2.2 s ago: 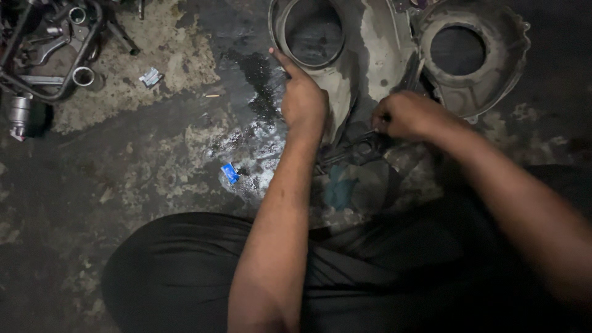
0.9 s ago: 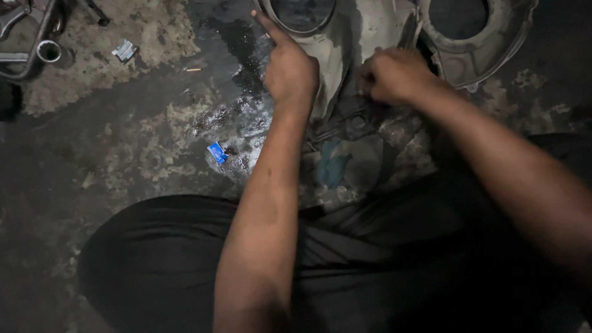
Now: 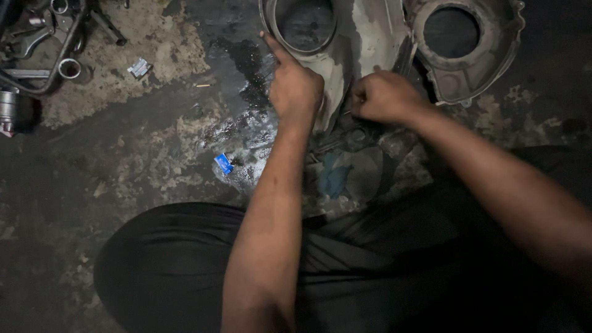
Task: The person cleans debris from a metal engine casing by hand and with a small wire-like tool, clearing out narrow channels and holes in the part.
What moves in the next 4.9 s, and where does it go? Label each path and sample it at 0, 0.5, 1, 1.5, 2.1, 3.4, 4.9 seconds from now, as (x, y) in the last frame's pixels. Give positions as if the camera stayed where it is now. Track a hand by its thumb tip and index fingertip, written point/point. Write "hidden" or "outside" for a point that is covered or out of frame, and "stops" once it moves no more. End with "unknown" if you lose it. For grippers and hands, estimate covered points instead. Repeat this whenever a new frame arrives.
thin wire-like metal tool: (349, 113) (351, 124) (353, 114) (358, 114) (355, 116) (354, 118) (354, 125)

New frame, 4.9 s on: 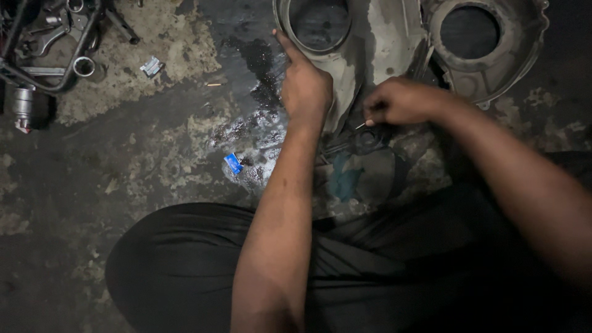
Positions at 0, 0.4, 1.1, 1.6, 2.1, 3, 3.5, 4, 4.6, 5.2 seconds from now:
large grey metal engine casing: (361, 57) (362, 59) (361, 52) (360, 51) (350, 45) (353, 46) (353, 49) (352, 46) (354, 45) (357, 48)
thin wire-like metal tool: (364, 125) (360, 121) (375, 112) (379, 108) hidden hidden (364, 110) (359, 111) (362, 121) (369, 107)
left hand: (314, 73)/(269, 30) (315, 74)/(268, 29) (319, 69)/(273, 35) (312, 65)/(267, 34) (310, 64)/(262, 39) (311, 62)/(264, 35) (314, 63)/(265, 38) (311, 64)/(265, 38) (314, 66)/(265, 39) (317, 65)/(271, 37)
right hand: (369, 119)/(369, 118) (367, 118)/(367, 111) (382, 111)/(382, 107) (384, 101)/(380, 94) (396, 107)/(378, 93) (392, 107)/(379, 91) (382, 109)/(364, 99) (371, 111)/(359, 99) (373, 114)/(364, 109) (376, 105)/(368, 98)

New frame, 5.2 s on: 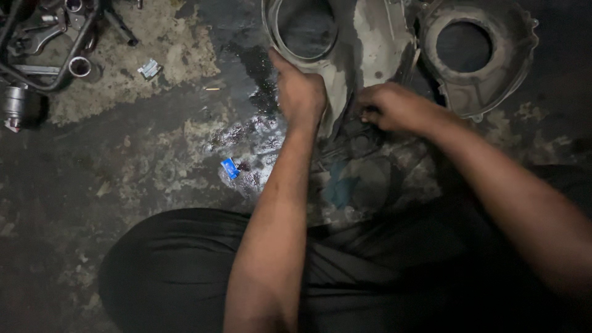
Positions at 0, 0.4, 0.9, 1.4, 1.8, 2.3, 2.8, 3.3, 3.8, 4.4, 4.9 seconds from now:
large grey metal engine casing: (349, 64) (350, 60) (350, 31) (345, 31) (347, 33) (348, 31) (361, 38) (344, 33) (332, 42) (328, 45) (322, 44)
thin wire-like metal tool: (359, 120) (378, 116) (371, 86) (360, 95) (354, 100) (353, 97) (355, 101) (392, 86) (397, 76) (386, 81) (386, 91)
left hand: (310, 78)/(265, 49) (307, 72)/(266, 46) (301, 60)/(263, 21) (300, 59)/(260, 21) (305, 60)/(265, 18) (304, 62)/(264, 22) (325, 45)/(262, 1) (314, 37)/outside (298, 33)/outside (297, 31)/outside (288, 28)/(233, 8)
right hand: (366, 118)/(358, 111) (392, 114)/(381, 108) (376, 85)/(379, 70) (370, 95)/(372, 86) (367, 101)/(369, 87) (363, 100)/(363, 88) (362, 105)/(363, 97) (391, 89)/(397, 78) (406, 79)/(407, 62) (395, 86)/(394, 75) (388, 95)/(395, 91)

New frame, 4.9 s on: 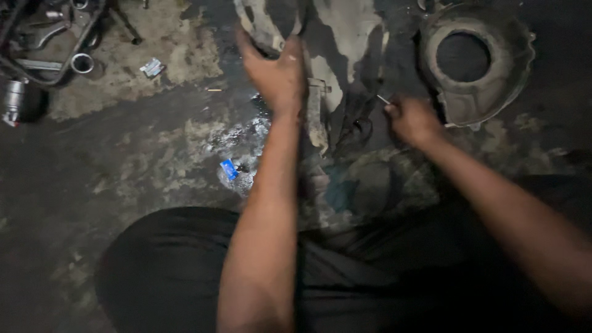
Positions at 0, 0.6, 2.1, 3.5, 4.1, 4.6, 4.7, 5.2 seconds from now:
thin wire-like metal tool: (385, 101) (385, 70) (375, 95) (371, 97) (370, 96) (363, 113) stops
left hand: (293, 37)/(239, 15) (292, 24)/(232, 1) (305, 19)/(269, 3) (302, 21)/outside (303, 20)/outside (302, 20)/outside (303, 22)/outside (304, 21)/(263, 1)
right hand: (387, 105)/(394, 101) (390, 77)/(394, 71) (379, 102)/(394, 100) (376, 109)/(394, 110) (373, 103)/(392, 105) (370, 118)/(381, 112) (370, 118)/(385, 116) (367, 118)/(381, 118)

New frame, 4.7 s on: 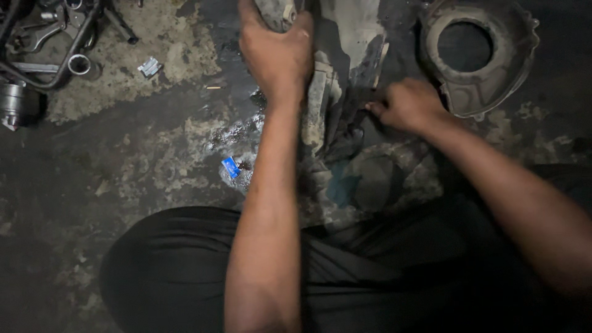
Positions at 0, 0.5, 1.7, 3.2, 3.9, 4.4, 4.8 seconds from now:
thin wire-like metal tool: (364, 106) (362, 108) (374, 90) (371, 94) (371, 93) stops
left hand: (300, 14)/outside (301, 13)/outside (306, 11)/outside (307, 16)/outside (306, 12)/(267, 0) (308, 10)/(272, 5) (306, 6)/(272, 4)
right hand: (370, 112)/(386, 109) (367, 112)/(382, 111) (379, 92)/(385, 80) (375, 94)/(379, 81) stops

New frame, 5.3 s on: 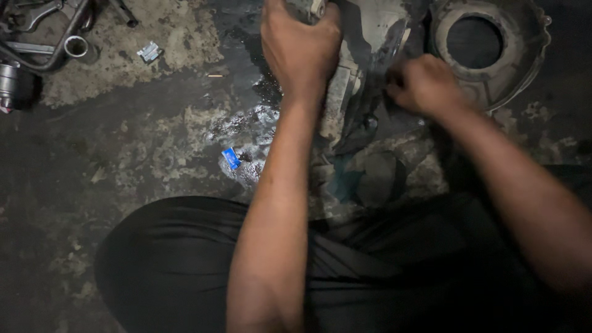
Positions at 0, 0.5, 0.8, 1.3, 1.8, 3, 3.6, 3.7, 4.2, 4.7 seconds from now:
large grey metal engine casing: (355, 42) (333, 41) (332, 40) (331, 38) (330, 39) stops
thin wire-like metal tool: (385, 86) (370, 75) (352, 94) (359, 95) (362, 90) (368, 123) (375, 122) (375, 121) (363, 102) (374, 128)
left hand: (329, 1)/outside outside outside outside outside outside outside outside outside/(289, 2) outside
right hand: (390, 88)/(392, 73) (380, 80)/(384, 63) (360, 101)/(356, 87) (364, 105)/(362, 87) (367, 98)/(366, 80) (358, 108)/(360, 91) (361, 105)/(361, 87) (362, 105)/(362, 87) (360, 103)/(362, 89) (359, 108)/(360, 92)

